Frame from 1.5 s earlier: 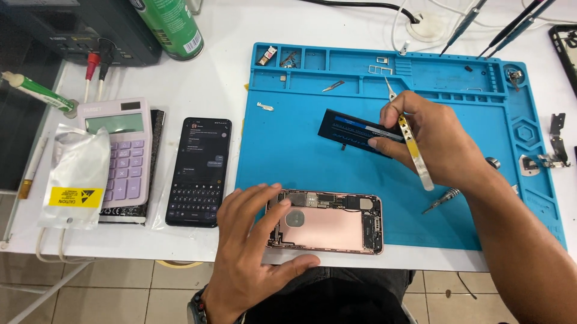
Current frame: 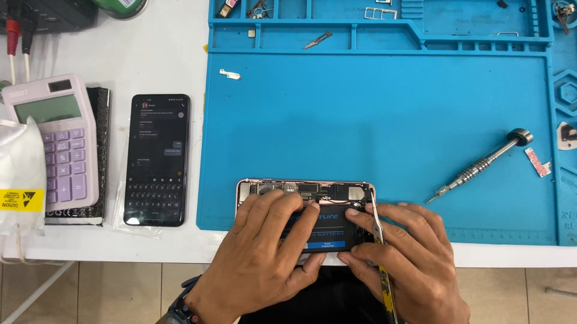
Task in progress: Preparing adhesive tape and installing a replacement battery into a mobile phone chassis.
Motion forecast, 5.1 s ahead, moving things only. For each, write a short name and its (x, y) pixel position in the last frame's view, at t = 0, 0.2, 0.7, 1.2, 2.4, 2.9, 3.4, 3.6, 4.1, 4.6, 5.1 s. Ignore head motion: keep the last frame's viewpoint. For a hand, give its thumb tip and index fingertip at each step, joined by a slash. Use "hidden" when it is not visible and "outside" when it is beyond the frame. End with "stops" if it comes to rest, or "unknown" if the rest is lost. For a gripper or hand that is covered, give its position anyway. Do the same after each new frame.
black replacement phone battery: (311, 229) (309, 227) (305, 224) (300, 222) (320, 119) stops
metal tweezers with yellow grip: (383, 263) (384, 263) (382, 265) (427, 258) (413, 175) stops
white desk drawer: hidden hidden hidden hidden hidden outside outside outside (563, 290) stops
left hand: (324, 252)/(313, 207) (320, 252)/(313, 213) (305, 249)/(299, 231) (299, 243)/(305, 233) (309, 178)/(318, 140) unknown
right hand: (341, 249)/(356, 252) (343, 246)/(357, 250) (339, 248)/(355, 251) (382, 245)/(398, 232) outside outside outside outside outside outside outside

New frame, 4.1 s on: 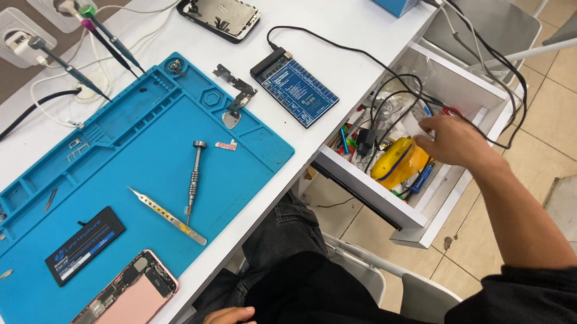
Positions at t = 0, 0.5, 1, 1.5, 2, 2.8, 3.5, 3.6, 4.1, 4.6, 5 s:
roll of white adhesive tape: (417, 123) outside outside outside outside outside outside outside outside outside outside
left hand: (256, 318)/(253, 311) outside/(249, 293) outside outside outside outside outside outside outside outside outside
right hand: (413, 139)/(417, 126) outside outside outside outside outside outside outside outside outside outside

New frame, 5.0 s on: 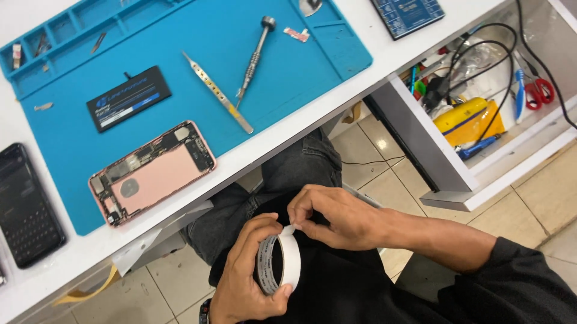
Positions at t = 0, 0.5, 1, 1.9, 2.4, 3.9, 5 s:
roll of white adhesive tape: (279, 265) (292, 262) (288, 252) hidden hidden (330, 236) (325, 240)
red-handled scissors: (536, 88) (536, 88) (537, 82) (563, 143) outside (425, 253) (410, 248)
left hand: (292, 284)/(280, 228) (286, 281)/(305, 231) (282, 258)/(296, 207) unknown
right hand: (298, 224)/(302, 218) (398, 140)/(385, 138) (521, 101)/(545, 88) outside (555, 267)/(548, 220) (422, 271)/(400, 248) (411, 268)/(393, 251)

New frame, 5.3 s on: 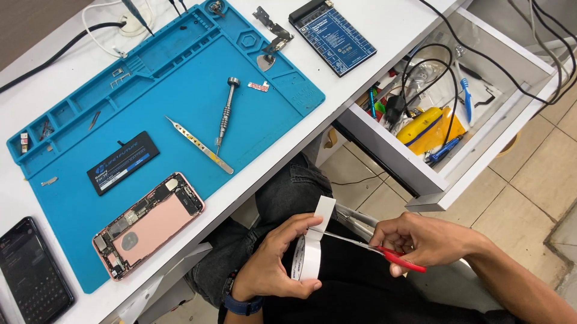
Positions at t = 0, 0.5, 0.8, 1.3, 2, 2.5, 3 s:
roll of white adhesive tape: (307, 259) (307, 262) (307, 262) (314, 270) (303, 265) (301, 252) hidden
red-handled scissors: (383, 253) (381, 254) (381, 253) (386, 264) (458, 112) (452, 109) (453, 125)
cut strip of white tape: hidden hidden (322, 216) (328, 220) (299, 219) (299, 224) (294, 221)
left hand: (319, 283)/(323, 221) (320, 287)/(324, 223) (319, 287)/(322, 220) (327, 293)/(330, 225) (311, 260)/(300, 223) (307, 253)/(300, 227) (301, 243)/(296, 224)
right hand: (389, 276)/(377, 257) (385, 274)/(375, 261) (386, 272)/(376, 261) (411, 310)/(386, 264) (451, 129)/(461, 121) (439, 130)/(444, 126) (492, 143)/(513, 136)

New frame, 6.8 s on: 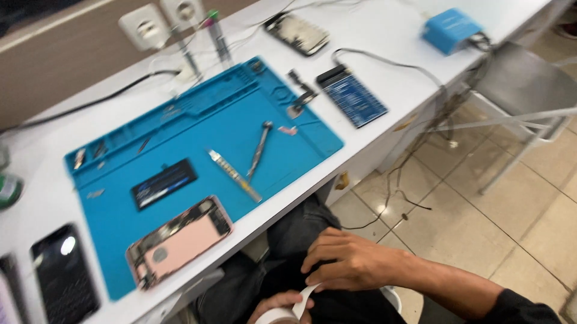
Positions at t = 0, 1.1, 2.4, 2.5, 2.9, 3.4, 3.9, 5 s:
roll of white adhesive tape: (276, 318) outside (179, 310) (180, 310) (182, 307) (184, 307) hidden hidden
cut strip of white tape: (305, 300) (175, 249) (175, 249) (175, 248) (175, 248) (176, 247) (178, 247) (187, 244)
left hand: outside/(301, 299) (156, 323)/(126, 294) (195, 304)/(179, 285) (195, 304)/(179, 284) (196, 304)/(181, 281) (198, 301)/(182, 279) (200, 300)/(184, 278) (206, 305)/(183, 275)
right hand: (315, 288)/(306, 282) (179, 238)/(196, 259) (177, 237)/(194, 259) (177, 235)/(194, 259) (178, 235)/(196, 261) (178, 235)/(196, 258) (178, 235)/(199, 253) (194, 230)/(217, 236)

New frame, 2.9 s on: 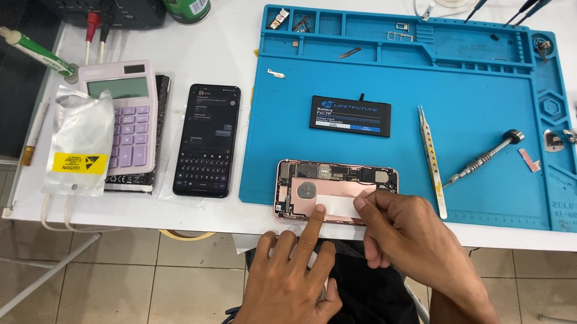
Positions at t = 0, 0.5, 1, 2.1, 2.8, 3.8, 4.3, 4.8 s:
roll of white adhesive tape: (315, 274) (315, 274) hidden hidden hidden outside outside outside
left hand: (330, 283)/(327, 247) (332, 280)/(328, 244) (332, 279)/(328, 244) (331, 285)/(326, 238) (354, 288)/(353, 254) (387, 288)/(360, 213) (397, 260)/(379, 206) (354, 232)/(343, 160)
right hand: (356, 200)/(368, 249) (357, 201)/(365, 244) (355, 200)/(368, 238) (367, 202)/(382, 226) (375, 233)/(398, 201) outside unknown

